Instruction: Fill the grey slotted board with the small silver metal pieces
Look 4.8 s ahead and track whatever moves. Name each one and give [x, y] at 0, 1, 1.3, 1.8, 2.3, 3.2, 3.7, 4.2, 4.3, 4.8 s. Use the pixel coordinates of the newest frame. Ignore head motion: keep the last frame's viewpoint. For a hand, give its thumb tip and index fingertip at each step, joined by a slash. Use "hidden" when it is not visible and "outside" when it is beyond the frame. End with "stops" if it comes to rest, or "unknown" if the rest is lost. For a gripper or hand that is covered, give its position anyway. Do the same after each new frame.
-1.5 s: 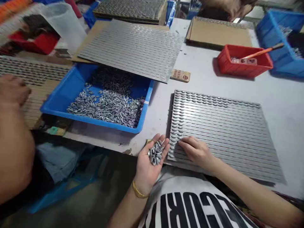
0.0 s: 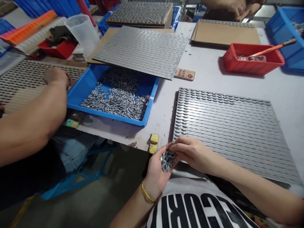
handful of small silver metal pieces: [167, 160] [165, 159] [167, 160] [170, 164] [163, 164] [168, 165] [168, 167] stops
left hand: [167, 147]/[171, 143] [164, 147]/[170, 143] [166, 147]/[171, 142] [169, 150]/[174, 144] [163, 151]/[169, 149] [166, 150]/[172, 144] [166, 154]/[172, 149] stops
right hand: [177, 153]/[170, 151] [190, 145]/[182, 143] [188, 147]/[181, 142] [181, 156]/[176, 155] [189, 150]/[186, 149] [182, 156]/[174, 150] [191, 158]/[185, 158] [188, 154]/[182, 153] [188, 155]/[181, 151] [190, 158]/[187, 159]

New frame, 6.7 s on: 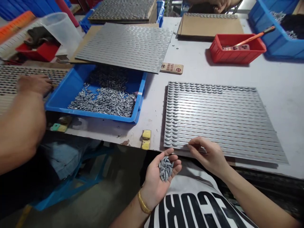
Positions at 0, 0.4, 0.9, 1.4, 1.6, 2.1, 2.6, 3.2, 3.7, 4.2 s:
handful of small silver metal pieces: [166, 168] [164, 168] [164, 169] [165, 169] [164, 166] [167, 163] [157, 162] [167, 163] [174, 166] [168, 163]
left hand: [166, 154]/[171, 150] [164, 153]/[170, 150] [163, 154]/[169, 151] [165, 153]/[170, 150] [163, 152]/[169, 146] [165, 149]/[171, 142] [154, 148]/[159, 144] [166, 149]/[171, 147] [177, 154]/[178, 150] [169, 148]/[172, 149]
right hand: [190, 148]/[189, 146] [185, 147]/[180, 147] [185, 145]/[181, 145] [184, 147]/[181, 148] [185, 147]/[180, 147] [180, 162]/[174, 160] [186, 145]/[180, 143] [186, 149]/[178, 143] [180, 155]/[172, 151] [188, 141]/[184, 140]

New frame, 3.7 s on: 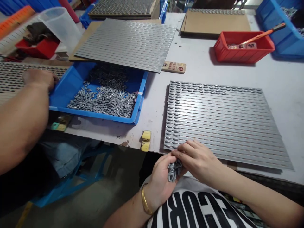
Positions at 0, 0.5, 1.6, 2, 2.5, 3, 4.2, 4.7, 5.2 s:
handful of small silver metal pieces: [174, 170] [168, 167] [172, 166] [173, 165] [174, 163] [178, 162] [162, 153] [163, 153] [166, 145]
left hand: [177, 158]/[179, 153] [169, 151]/[173, 152] [178, 149]/[179, 156] [174, 152]/[176, 148] [173, 147]/[179, 145] [178, 147]/[182, 143] [164, 139]/[167, 134] [167, 138]/[170, 137] [178, 141]/[175, 140]
right hand: [181, 158]/[172, 154] [189, 143]/[185, 143] [188, 158]/[179, 157] [188, 139]/[181, 138] [188, 144]/[180, 139] [186, 153]/[183, 155] [185, 132]/[181, 132] [184, 131]/[183, 134] [182, 139]/[180, 142]

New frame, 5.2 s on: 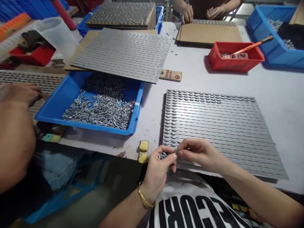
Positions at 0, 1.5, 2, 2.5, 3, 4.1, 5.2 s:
handful of small silver metal pieces: [163, 158] [159, 155] [159, 153] [158, 150] [158, 147] [160, 149] [153, 146]
left hand: [176, 154]/[173, 153] [163, 144]/[163, 140] unknown
right hand: [179, 153]/[178, 156] [182, 138]/[179, 135] [188, 149]/[177, 144] [186, 142]/[180, 140] [187, 135]/[182, 135] [173, 142]/[169, 142] [187, 133]/[181, 130]

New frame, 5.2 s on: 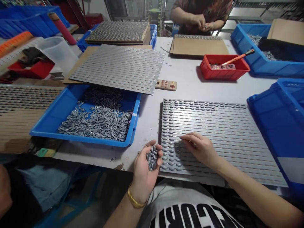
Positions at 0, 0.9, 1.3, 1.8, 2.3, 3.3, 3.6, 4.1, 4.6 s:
handful of small silver metal pieces: [152, 158] [158, 162] [158, 159] [160, 157] [161, 156] [153, 156] [155, 156] [158, 156] [160, 155]
left hand: [155, 148]/[158, 143] [161, 146]/[164, 144] [164, 146]/[162, 148] [166, 145]/[163, 149] [167, 146]/[166, 149] [156, 145]/[156, 141] [158, 144]/[158, 144] [162, 142]/[161, 147] [163, 140]/[166, 143]
right hand: [185, 142]/[179, 140] [177, 149]/[172, 146] [168, 150]/[165, 150] [168, 151]/[167, 151] [174, 154]/[166, 153] [181, 139]/[175, 138] [182, 140]/[175, 139] [169, 148]/[164, 145] [172, 143]/[164, 142]

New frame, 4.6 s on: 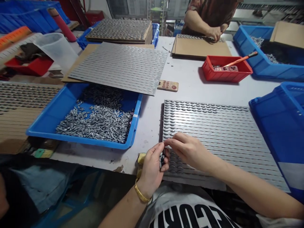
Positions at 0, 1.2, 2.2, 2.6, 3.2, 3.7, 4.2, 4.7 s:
handful of small silver metal pieces: [161, 158] [152, 155] [153, 157] [155, 155] [160, 153] [153, 152] [154, 154] [154, 156]
left hand: [165, 143]/[168, 146] [154, 143]/[155, 140] [157, 144]/[158, 141] [161, 146]/[160, 145] [160, 142]/[164, 139] [154, 141]/[154, 141] [156, 144]/[156, 141] [157, 142]/[158, 144]
right hand: [174, 146]/[166, 145] [183, 135]/[181, 136] [181, 136]/[179, 138] [176, 139]/[174, 138] [180, 137]/[175, 136] [182, 134]/[176, 134] [181, 134]/[176, 134] [181, 136]/[175, 136]

